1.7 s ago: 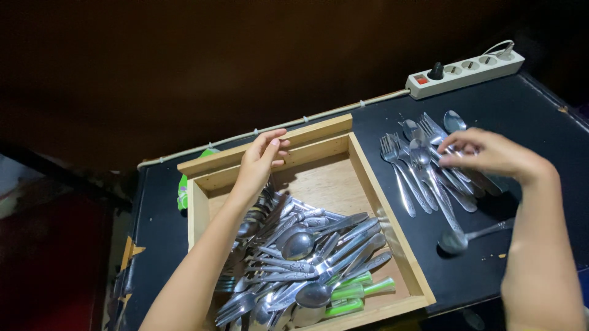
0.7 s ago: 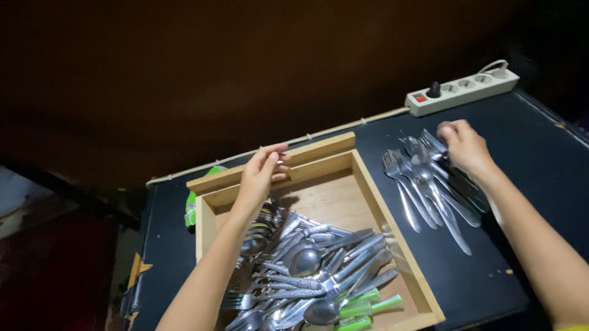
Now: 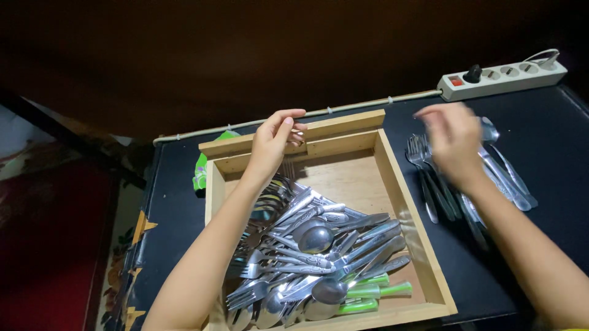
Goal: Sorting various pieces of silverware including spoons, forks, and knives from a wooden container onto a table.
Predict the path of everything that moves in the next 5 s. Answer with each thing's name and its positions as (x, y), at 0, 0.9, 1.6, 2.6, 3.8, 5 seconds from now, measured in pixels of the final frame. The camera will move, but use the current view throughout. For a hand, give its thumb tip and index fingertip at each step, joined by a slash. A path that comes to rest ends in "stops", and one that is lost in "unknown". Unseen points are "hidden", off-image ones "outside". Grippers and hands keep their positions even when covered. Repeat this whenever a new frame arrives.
small steel spoon: hidden (349, 192) (453, 132) (426, 183) stops
steel tablespoon: hidden hidden (332, 188) (338, 191) (430, 163) (437, 176)
steel spoon: hidden hidden (339, 182) (348, 186) (341, 184) (513, 126)
left hand: (289, 119)/(302, 113) (338, 179)/(345, 170) (321, 153)/(326, 150) (331, 156)/(327, 164) (311, 130)/(305, 157) (309, 128)/(320, 122)
right hand: (429, 117)/(419, 116) (343, 190)/(343, 185) (429, 108)/(436, 132) (392, 137)/(389, 125) (420, 155)/(425, 165) (512, 115)/(511, 121)

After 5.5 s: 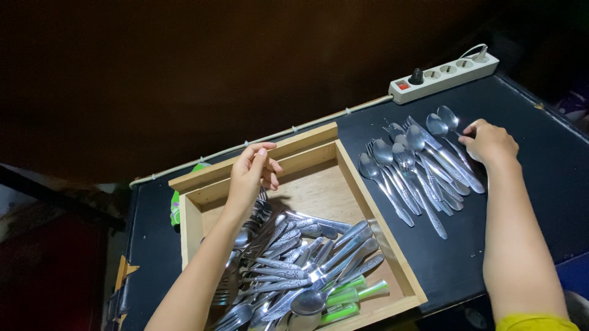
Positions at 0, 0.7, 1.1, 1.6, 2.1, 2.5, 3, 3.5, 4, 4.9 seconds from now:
shiny steel tablespoon: hidden hidden hidden (308, 205) (322, 182) (421, 116) (452, 149) (451, 151) hidden hidden
slim steel spoon: hidden hidden hidden (296, 242) (298, 164) (288, 168) (285, 176) (300, 173) (430, 115) (452, 148)
left hand: (263, 150)/(275, 145) (256, 151)/(267, 146) (259, 152)/(271, 149) (291, 174)/(299, 181) (289, 157)/(297, 154) (265, 144)/(281, 146) (274, 154)/(282, 155) (286, 165)/(287, 147) (257, 143)/(262, 127) (244, 140)/(251, 127)
right hand: (464, 138)/(470, 135) (319, 255)/(311, 220) (354, 285)/(329, 246) (328, 214)/(330, 212) (315, 186)/(328, 199) (418, 109)/(399, 115) (439, 144)/(448, 147) (322, 183)/(303, 201) (434, 112)/(429, 109) (387, 126)/(381, 124)

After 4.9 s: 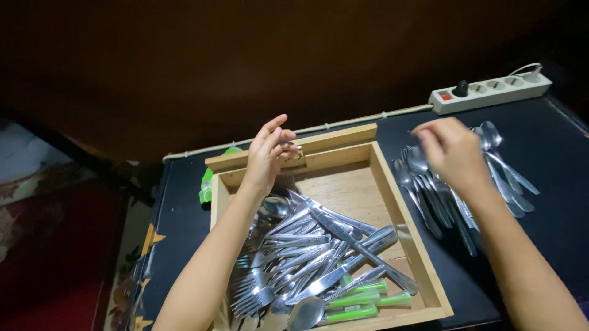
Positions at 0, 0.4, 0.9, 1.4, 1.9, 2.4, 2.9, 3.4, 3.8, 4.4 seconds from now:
steel table knife: (363, 249) (355, 243) (372, 198) (551, 135) (498, 151) (502, 155) (513, 162) (513, 162) hidden hidden
steel table knife: hidden hidden hidden (339, 229) (341, 225) (333, 230) (320, 214) (347, 184) (412, 166) (503, 141)
left hand: (277, 130)/(283, 118) (272, 125)/(278, 114) (313, 159)/(321, 156) (346, 249)/(348, 229) (336, 243)/(339, 219) (329, 241)/(331, 224) (334, 230)/(329, 214) (331, 193)/(326, 195) (339, 181)/(333, 137) (330, 228)/(329, 205)
right hand: (425, 133)/(418, 130) (337, 246)/(346, 214) (351, 172)/(352, 174) (539, 118)/(545, 115) (481, 136)/(483, 131) (492, 126)/(493, 125) (338, 217)/(348, 212) (368, 175)/(379, 180) (435, 169)/(426, 169) (515, 153)/(514, 142)

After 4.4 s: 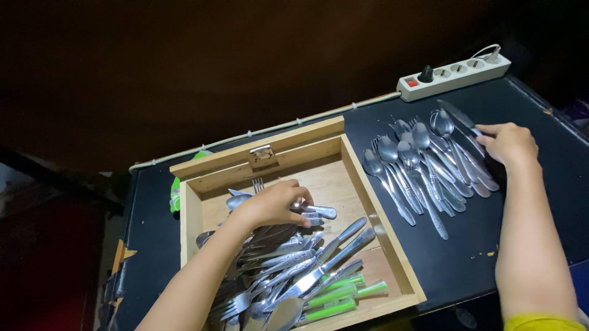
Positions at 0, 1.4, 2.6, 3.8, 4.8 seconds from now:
steel table knife: (471, 129) (466, 146) hidden hidden hidden
steel fork: hidden (308, 203) (331, 185) (425, 198) (425, 198)
steel spoon: hidden hidden (298, 190) (308, 189) (450, 138)
left hand: (309, 228)/(308, 205) (324, 190)/(315, 198) (311, 202)/(320, 191) (317, 196)/(322, 185) (283, 168)/(283, 166)
right hand: (483, 140)/(481, 129) (319, 208)/(316, 186) (359, 169)/(361, 173) (319, 190)/(319, 181) (445, 136)/(447, 133)

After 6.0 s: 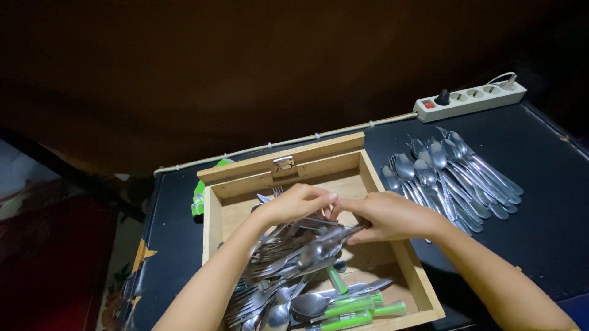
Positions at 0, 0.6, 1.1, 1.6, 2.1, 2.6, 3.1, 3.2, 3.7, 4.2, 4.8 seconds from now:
steel table knife: (339, 238) (393, 192) (402, 208) (404, 181) (421, 195) stops
steel tablespoon: (299, 225) (301, 211) (298, 206) (303, 203) (322, 214) (339, 188) (461, 156) (464, 161) (469, 166) (476, 173) (476, 173)
steel spoon: hidden hidden hidden hidden hidden hidden hidden hidden (300, 214) (311, 216) (330, 193)
left hand: (334, 197)/(335, 211) (330, 196)/(323, 215) (327, 186)/(321, 202) (328, 189)/(328, 200) (344, 209)/(337, 225) (334, 200)/(332, 179) (309, 224)/(298, 206) (306, 222)/(294, 202) (294, 214)/(294, 214) (301, 217)/(307, 218) (327, 202)/(326, 205)
right hand: (353, 242)/(337, 213) (415, 198)/(413, 197) (395, 224)/(386, 199) (419, 194)/(407, 170) (342, 195)/(346, 199) (348, 195)/(352, 196) (472, 156)/(463, 161) (464, 165)/(461, 160) (439, 148)/(443, 139) (332, 220)/(331, 213) (342, 198)/(342, 196)

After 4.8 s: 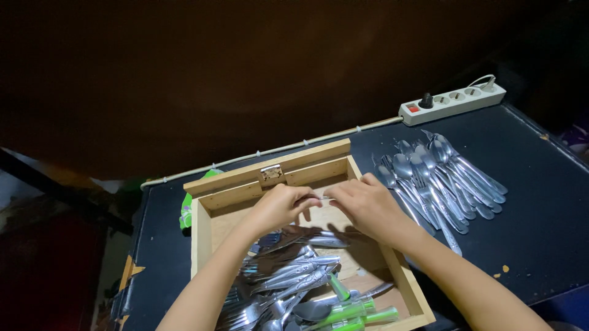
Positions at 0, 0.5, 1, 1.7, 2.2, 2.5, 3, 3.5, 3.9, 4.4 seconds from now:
steel spoon: (318, 196) (446, 153) (453, 162) (457, 170) hidden hidden hidden hidden hidden hidden
steel table knife: (313, 239) (324, 236) (328, 239) (309, 200) (391, 189) (383, 189) (389, 197) (390, 205) stops
slim steel utensil: hidden hidden hidden hidden (273, 240) (273, 240) (272, 235) (311, 194) (427, 154) (405, 183)
left hand: (317, 205)/(316, 208) (307, 247)/(304, 230) (307, 243)/(309, 234) (315, 205)/(309, 189) (300, 202)/(296, 197) (301, 214)/(291, 209) (294, 232)/(286, 228) (295, 172)/(289, 169) (317, 215)/(322, 201) (279, 235)/(254, 203)
right hand: (331, 201)/(331, 198) (453, 156)/(450, 156) (440, 158)/(447, 146) (326, 213)/(322, 209) (384, 193)/(376, 169) (383, 204)/(379, 177) (378, 182)/(379, 163) (336, 224)/(323, 216) (453, 118)/(446, 136) (384, 151)/(392, 160)

